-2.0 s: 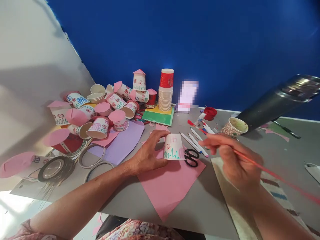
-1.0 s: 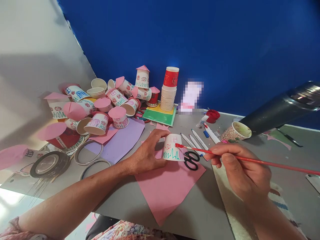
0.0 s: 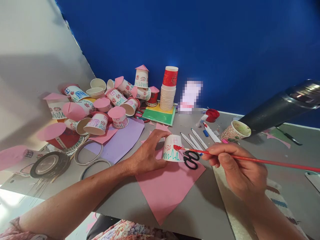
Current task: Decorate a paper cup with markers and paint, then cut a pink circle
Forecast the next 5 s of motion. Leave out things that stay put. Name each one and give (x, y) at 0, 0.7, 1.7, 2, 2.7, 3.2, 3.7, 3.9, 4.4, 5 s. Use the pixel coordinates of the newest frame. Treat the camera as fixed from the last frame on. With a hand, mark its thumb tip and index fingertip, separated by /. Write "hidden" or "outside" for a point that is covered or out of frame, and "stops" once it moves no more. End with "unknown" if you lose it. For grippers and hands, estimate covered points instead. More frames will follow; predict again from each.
long red paintbrush: (246, 159) (250, 157) (252, 157) (252, 158) (252, 159) (254, 158) (254, 157) (252, 159) (253, 159) (256, 156)
right hand: (219, 153)/(209, 153) (227, 152)/(215, 153) (227, 152)/(215, 152) (224, 152)/(212, 153) (222, 153)/(211, 155) (226, 153)/(214, 153) (229, 151)/(217, 151) (225, 153)/(213, 154) (226, 154)/(215, 156) (230, 151)/(218, 153)

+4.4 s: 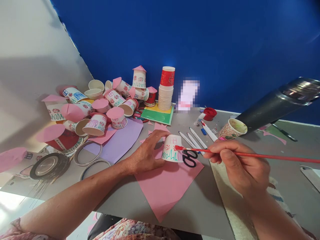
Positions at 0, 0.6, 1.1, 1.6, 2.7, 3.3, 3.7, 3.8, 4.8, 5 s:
long red paintbrush: (246, 154) (250, 152) (250, 151) (249, 150) (250, 151) (251, 151) (257, 147) (257, 147) (256, 149) (255, 149)
right hand: (221, 150)/(211, 152) (225, 148)/(214, 149) (223, 144)/(215, 147) (220, 143)/(212, 146) (216, 144)/(209, 148) (217, 145)/(210, 148) (227, 140)/(218, 144) (226, 140)/(217, 145) (219, 143)/(212, 146) (222, 143)/(214, 146)

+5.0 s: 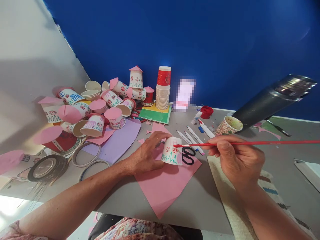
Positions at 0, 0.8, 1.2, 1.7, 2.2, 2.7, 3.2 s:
white paper cup with green grass and red flowers: (171, 151) (170, 146) (164, 136) (161, 130) (159, 129) (155, 129) (158, 130)
long red paintbrush: (246, 143) (270, 138) outside (253, 74) (219, 85) (220, 78) (220, 78)
left hand: (168, 162)/(174, 139) (162, 155)/(169, 132) (162, 148)/(160, 126) (160, 141)/(156, 121) (157, 139)/(154, 120) (157, 140)/(153, 120) (160, 142)/(161, 126)
right hand: (217, 139)/(209, 143) (234, 131)/(221, 135) (267, 114)/(253, 118) (225, 88)/(222, 96) (207, 97)/(211, 94) (216, 110)/(217, 112) (222, 180)/(219, 184)

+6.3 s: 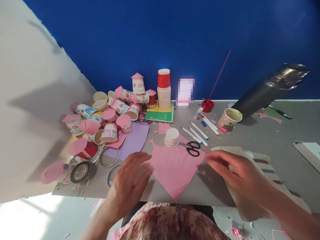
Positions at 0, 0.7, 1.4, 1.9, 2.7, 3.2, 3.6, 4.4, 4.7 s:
white paper cup with green grass and red flowers: (172, 137) (183, 136) (164, 130) (161, 131) (161, 131) (158, 131) (162, 127) (165, 135) (166, 137)
white marker with green end: (199, 131) (199, 131) (199, 131) (199, 131) (197, 130) (203, 124) (210, 111) (193, 127) (189, 130)
left hand: (144, 172)/(148, 164) (163, 159)/(163, 126) (165, 143)/(158, 120) (163, 141)/(154, 122) (161, 140)/(156, 122) (163, 141)/(155, 121) (175, 145)/(161, 114) (178, 148)/(167, 122) (177, 150)/(169, 123)
right hand: (200, 156)/(198, 152) (194, 129)/(176, 128) (211, 103)/(209, 109) (212, 125)/(212, 127) (201, 132)/(202, 134) (206, 123)/(201, 118) (205, 108)/(202, 107) (182, 125)/(182, 128) (178, 128)/(177, 131)

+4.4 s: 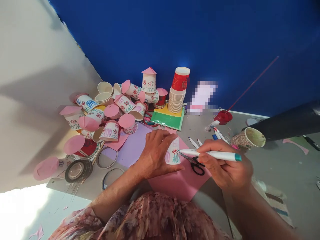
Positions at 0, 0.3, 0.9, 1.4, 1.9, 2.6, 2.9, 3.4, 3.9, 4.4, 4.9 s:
white marker with green end: (210, 155) (204, 156) (203, 156) (206, 154) (208, 153) (207, 153) (209, 154) (208, 154) (206, 152) (207, 154) (206, 155)
left hand: (185, 169)/(178, 136) (183, 169)/(179, 137) (184, 170)/(179, 136) (186, 171)/(179, 136) (186, 172)/(179, 135) (187, 174)/(179, 137) stops
right hand: (199, 152)/(197, 155) (192, 154)/(190, 157) (193, 153)/(192, 156) (195, 151)/(194, 154) (197, 149)/(195, 153) (197, 150)/(196, 154) (198, 150)/(197, 155) (198, 151)/(196, 154) (198, 149)/(195, 153) (197, 152)/(195, 156) (197, 154)/(195, 157)

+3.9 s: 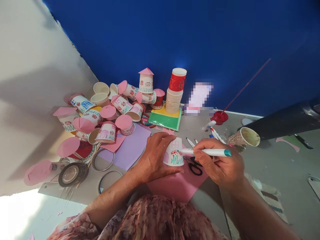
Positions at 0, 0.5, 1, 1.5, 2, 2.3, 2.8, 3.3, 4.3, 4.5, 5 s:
white marker with green end: (204, 152) (204, 154) (204, 155) (203, 156) (200, 157) (202, 156) (208, 155) (206, 155) (217, 151) (215, 152) (210, 154)
left hand: (185, 174)/(176, 137) (186, 175)/(176, 137) (186, 175)/(176, 139) (185, 172)/(176, 139) (183, 170)/(176, 140) (184, 172)/(176, 140) (184, 172)/(177, 139) (185, 173)/(177, 139) (182, 168)/(178, 138) stops
right hand: (196, 150)/(193, 153) (195, 152)/(193, 156) (194, 154)/(193, 158) (192, 153)/(191, 158) (189, 154)/(189, 159) (192, 153)/(190, 157) (198, 150)/(197, 155) (196, 152)/(194, 157) (206, 147)/(205, 152) (205, 148)/(204, 154) (200, 150)/(199, 156)

